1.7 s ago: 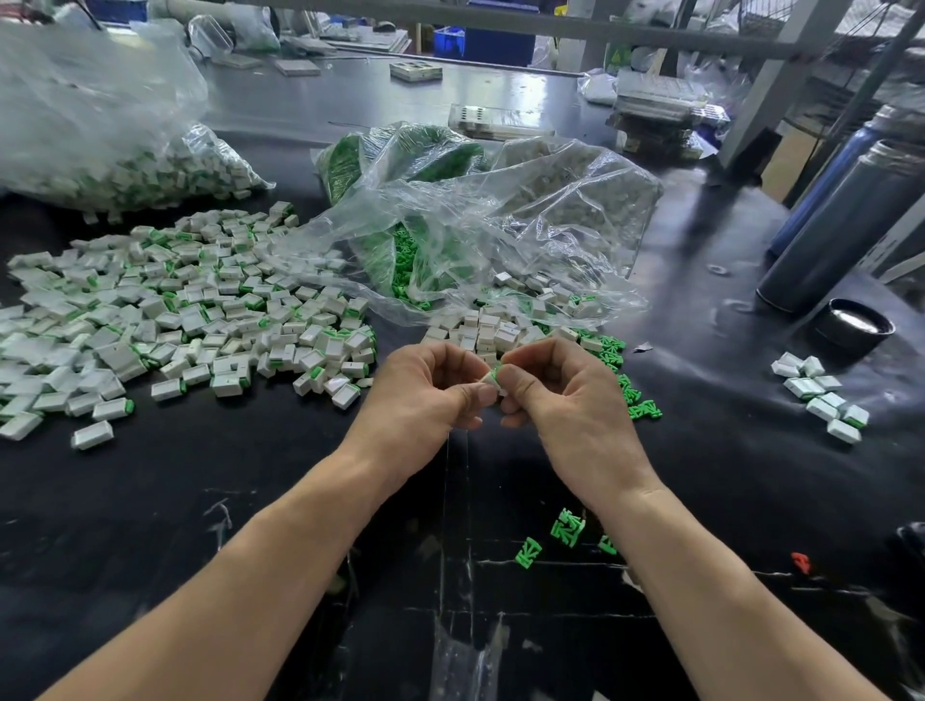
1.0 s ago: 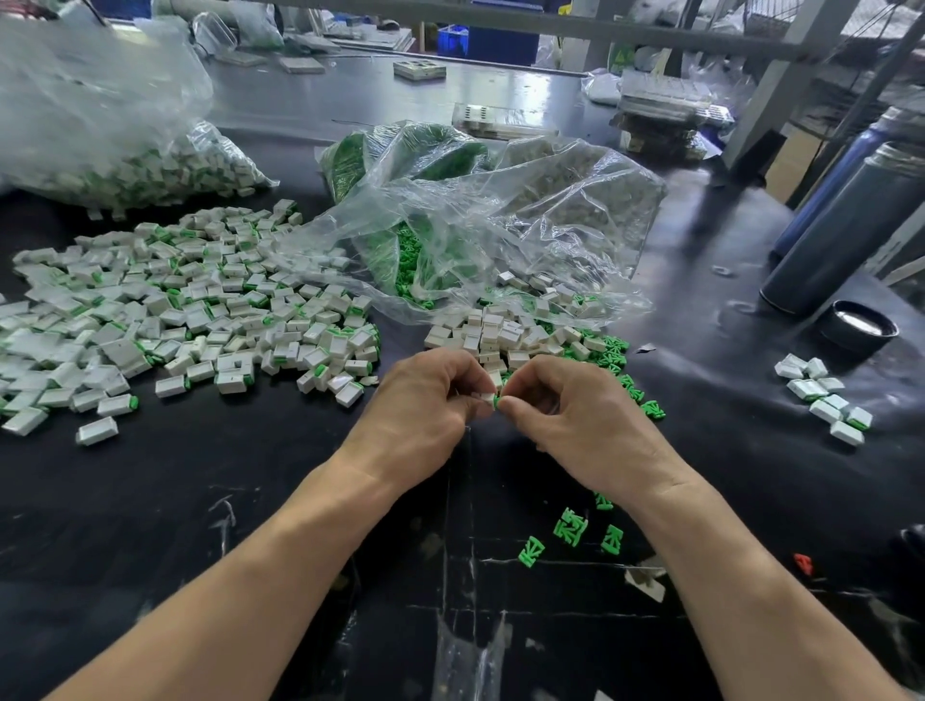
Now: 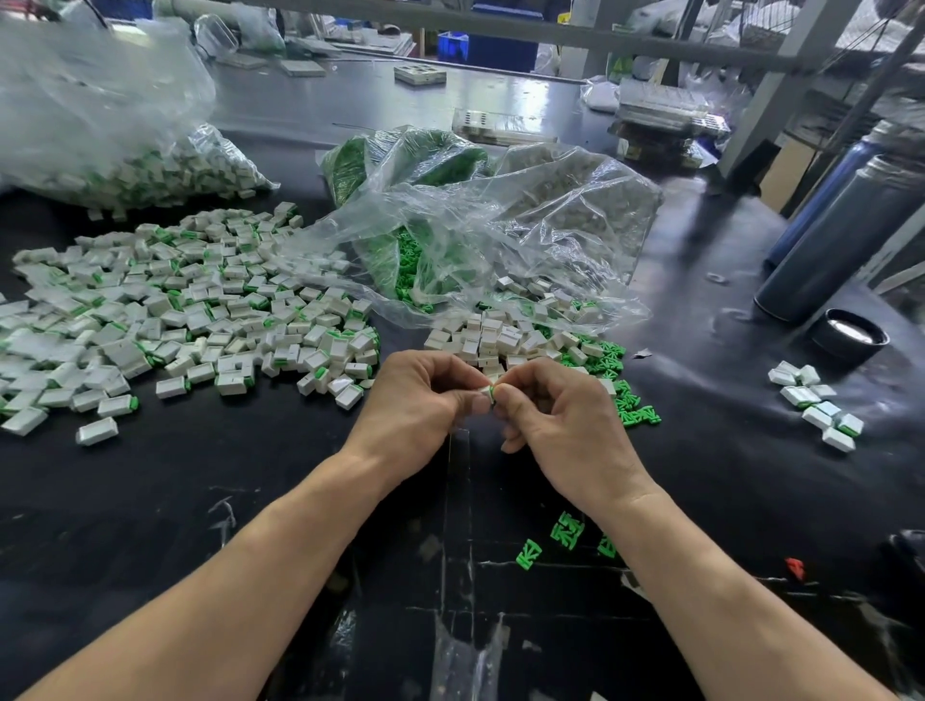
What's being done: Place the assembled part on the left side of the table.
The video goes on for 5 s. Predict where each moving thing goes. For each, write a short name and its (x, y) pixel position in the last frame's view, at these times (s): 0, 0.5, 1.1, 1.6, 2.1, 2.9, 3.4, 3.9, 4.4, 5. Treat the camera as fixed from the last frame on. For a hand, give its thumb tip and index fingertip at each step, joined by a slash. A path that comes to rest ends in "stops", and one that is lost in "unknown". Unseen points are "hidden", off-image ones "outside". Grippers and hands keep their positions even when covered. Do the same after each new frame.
small white plastic housing: (484, 393) (491, 384) (498, 385) (503, 391) (499, 371) (520, 379) (509, 376) (499, 372) (489, 369) (485, 378)
small green plastic clip: (491, 393) hidden hidden hidden (509, 367) (525, 375) (516, 371) (506, 368) (497, 365) (500, 377)
left hand: (487, 402)/(488, 393) (499, 398)/(499, 376) (496, 394)/(508, 378) (503, 402)/(517, 386) (502, 382)/(502, 369) (528, 385)/(523, 380) (524, 389)/(521, 384) (524, 388)/(521, 383) (497, 377)/(492, 371) (498, 385)/(492, 373)
right hand: (496, 393)/(497, 400) (509, 381)/(508, 402) (509, 393)/(516, 405) (513, 396)/(516, 411) (535, 332)/(503, 376) (534, 347)/(482, 380) (536, 359)/(485, 386) (536, 359)/(486, 393) (505, 355)/(502, 370) (506, 362)/(504, 375)

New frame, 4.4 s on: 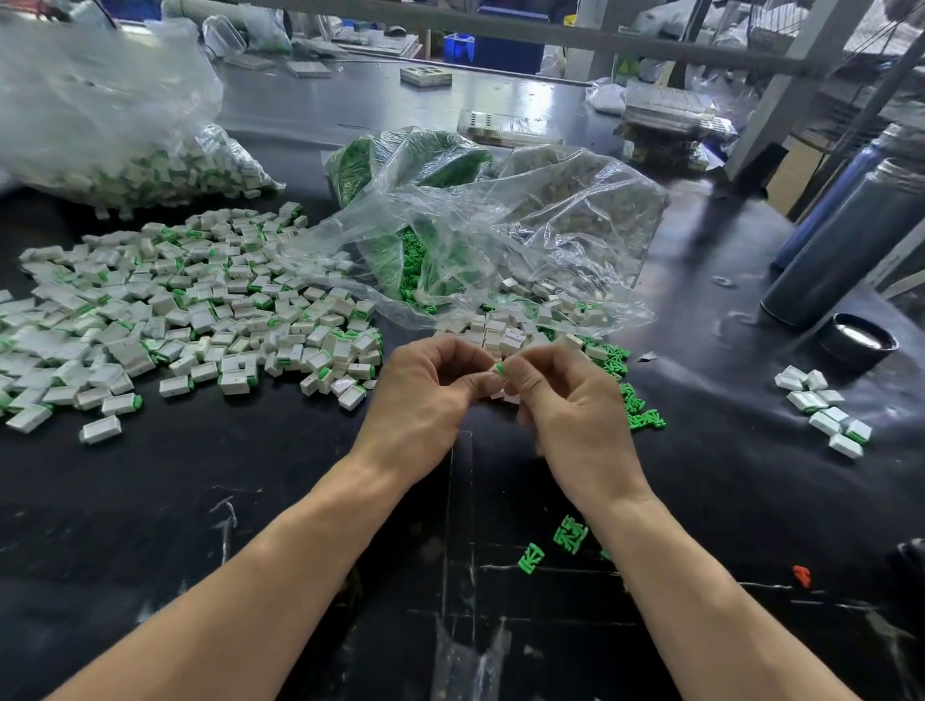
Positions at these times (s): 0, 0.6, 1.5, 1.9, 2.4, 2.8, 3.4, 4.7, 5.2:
small white plastic housing: (493, 371) (488, 380) (386, 384) (345, 386) stops
small white plastic housing: hidden (474, 387) (474, 387) (474, 387) (477, 394) (471, 393) (477, 367) (493, 367) (497, 367)
small green plastic clip: hidden hidden hidden hidden hidden hidden (544, 360) (503, 365) (506, 364)
left hand: (500, 380)/(495, 373) (501, 387)/(496, 375) (351, 376)/(347, 352) (478, 387)/(478, 358) (480, 392)/(480, 386) (477, 396)/(485, 376) (487, 373)/(490, 355) (502, 370)/(498, 351) (502, 375)/(502, 361)
right hand: (508, 358)/(505, 372) (509, 365)/(508, 378) (537, 366)/(536, 386) (566, 375)/(564, 387) (570, 387)/(565, 389) (543, 384)/(552, 377) (547, 357)/(543, 353) (505, 370)/(510, 361) (511, 365)/(511, 366)

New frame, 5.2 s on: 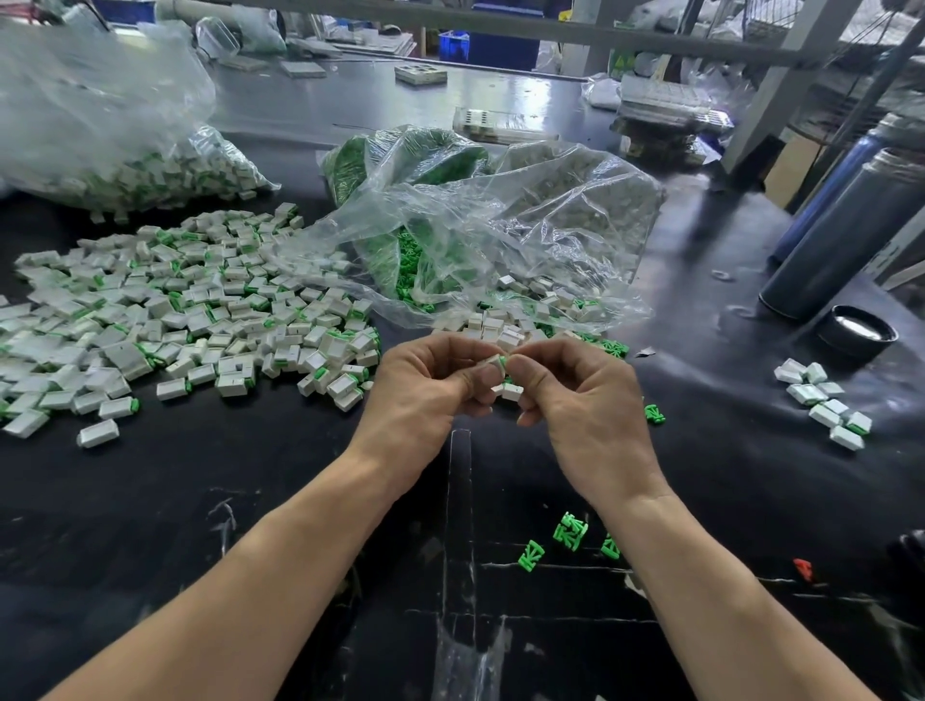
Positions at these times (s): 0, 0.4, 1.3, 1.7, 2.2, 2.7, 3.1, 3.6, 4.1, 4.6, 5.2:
small white plastic housing: (494, 364) (495, 374) (520, 377) (519, 378) (518, 373) (491, 367) (496, 372) (488, 368) (496, 372) (489, 380) hidden
small green plastic clip: (503, 361) (510, 365) (526, 372) (525, 372) (524, 371) (494, 363) (500, 368) (503, 367) hidden hidden hidden
left hand: (499, 372)/(499, 358) (491, 383)/(501, 375) (524, 384)/(523, 379) (527, 383)/(525, 382) (523, 380)/(521, 381) (498, 373)/(495, 366) (500, 379)/(501, 369) (500, 382)/(501, 362) (511, 383)/(506, 369) (502, 387)/(502, 375) (403, 367)/(400, 362)
right hand: (508, 362)/(509, 363) (504, 377)/(504, 377) (536, 341)/(479, 369) (543, 355)/(476, 369) (541, 345)/(484, 392) (497, 367)/(500, 364) (501, 368)/(506, 373) (514, 358)/(508, 368) (511, 360)/(512, 377) (503, 369)/(502, 390) (559, 369)/(559, 376)

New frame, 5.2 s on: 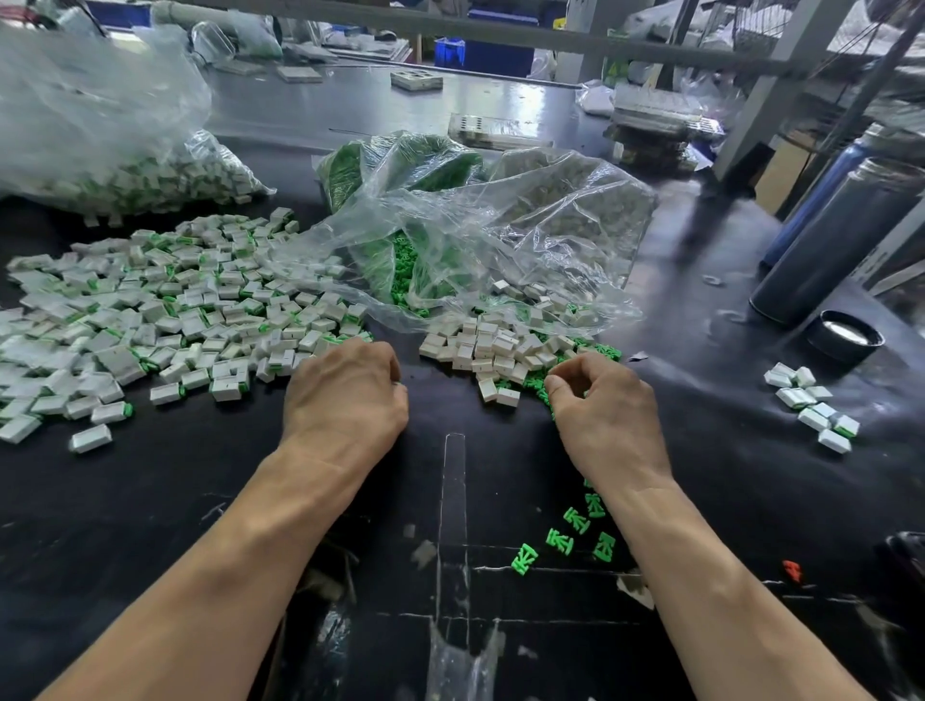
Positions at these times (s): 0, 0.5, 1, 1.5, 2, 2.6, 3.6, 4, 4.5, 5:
small white plastic housing: hidden hidden hidden (470, 391) (471, 387) (488, 382) (491, 378) (485, 386) (482, 380) (506, 377)
small green plastic clip: hidden hidden hidden hidden (533, 362) (502, 370) (497, 372) (489, 380) (488, 377) (515, 373)
left hand: (397, 371)/(395, 366) (393, 369)/(397, 348) (432, 384)/(454, 334) (469, 397)/(478, 356) (482, 391)/(487, 377) (500, 390)/(496, 374) (495, 389)/(490, 389) (484, 398)/(481, 396) (473, 389)/(480, 385) (510, 386)/(505, 377)
right hand: (552, 373)/(552, 380) (549, 381)/(563, 364) (544, 383)/(556, 366) (527, 387)/(536, 388) (543, 361)/(533, 354) (510, 365)/(510, 363) (500, 367)/(506, 364) (493, 381)/(497, 383) (497, 369)/(496, 382) (533, 335)/(482, 409)

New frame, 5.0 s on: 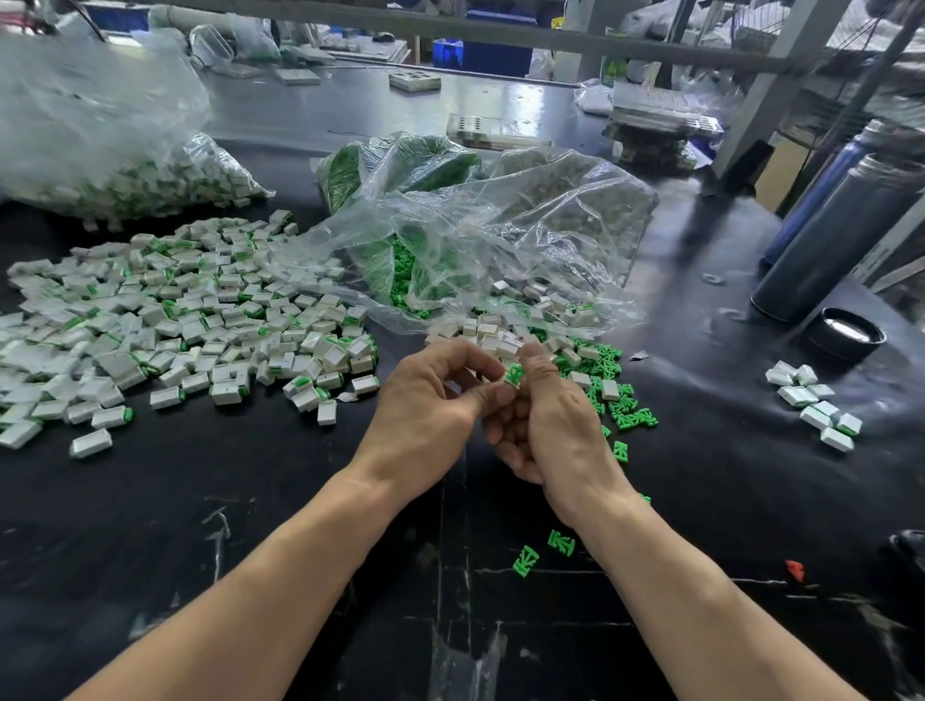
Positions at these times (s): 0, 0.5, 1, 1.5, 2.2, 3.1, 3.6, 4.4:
small white plastic housing: (506, 379) (518, 377) (490, 375) (484, 383) (494, 373) (488, 383) (490, 387) (509, 375)
small green plastic clip: (515, 374) (525, 371) (501, 366) (501, 367) (501, 367) (494, 380) (502, 376) (516, 369)
left hand: (510, 387)/(504, 378) (522, 384)/(515, 380) (512, 378)/(507, 377) (511, 384)/(509, 382) (499, 382)/(500, 376) (491, 393)/(493, 385) (480, 396)/(495, 380) (516, 383)/(509, 382)
right hand: (532, 335)/(482, 411) (544, 333)/(484, 427) (542, 324)/(509, 384) (497, 374)/(499, 370) (511, 362)/(509, 359) (502, 382)/(496, 381) (502, 390)/(493, 391) (530, 335)/(485, 412)

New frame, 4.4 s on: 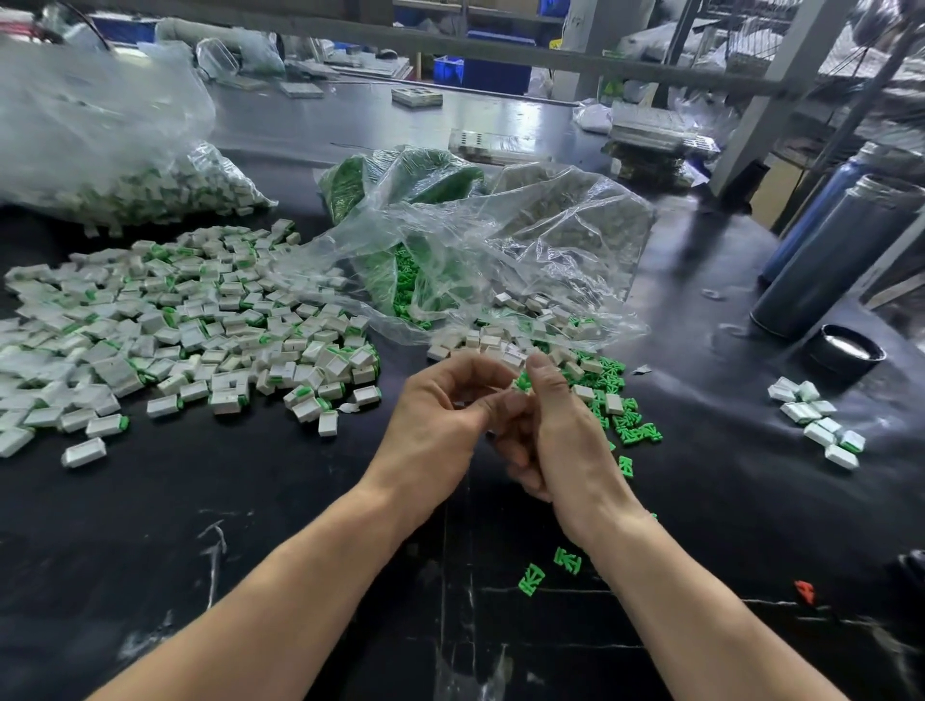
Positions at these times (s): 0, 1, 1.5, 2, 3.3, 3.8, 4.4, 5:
small white plastic housing: (516, 387) (511, 399) hidden hidden hidden (349, 391) stops
small white plastic housing: (500, 424) (500, 424) (500, 424) (500, 424) (500, 424) (497, 420) (495, 390) (503, 379)
left hand: (522, 395)/(515, 394) (528, 405)/(528, 404) (522, 403)/(526, 400) (520, 404)/(522, 402) (378, 366)/(375, 353) (505, 422)/(510, 403) (493, 397)/(503, 381) (489, 379)/(517, 354)
right hand: (537, 348)/(491, 425) (541, 377)/(482, 418) (538, 383)/(499, 440) (536, 386)/(484, 425) (555, 418)/(566, 423) (544, 419)/(564, 422) (528, 383)/(534, 373) (522, 375)/(527, 357)

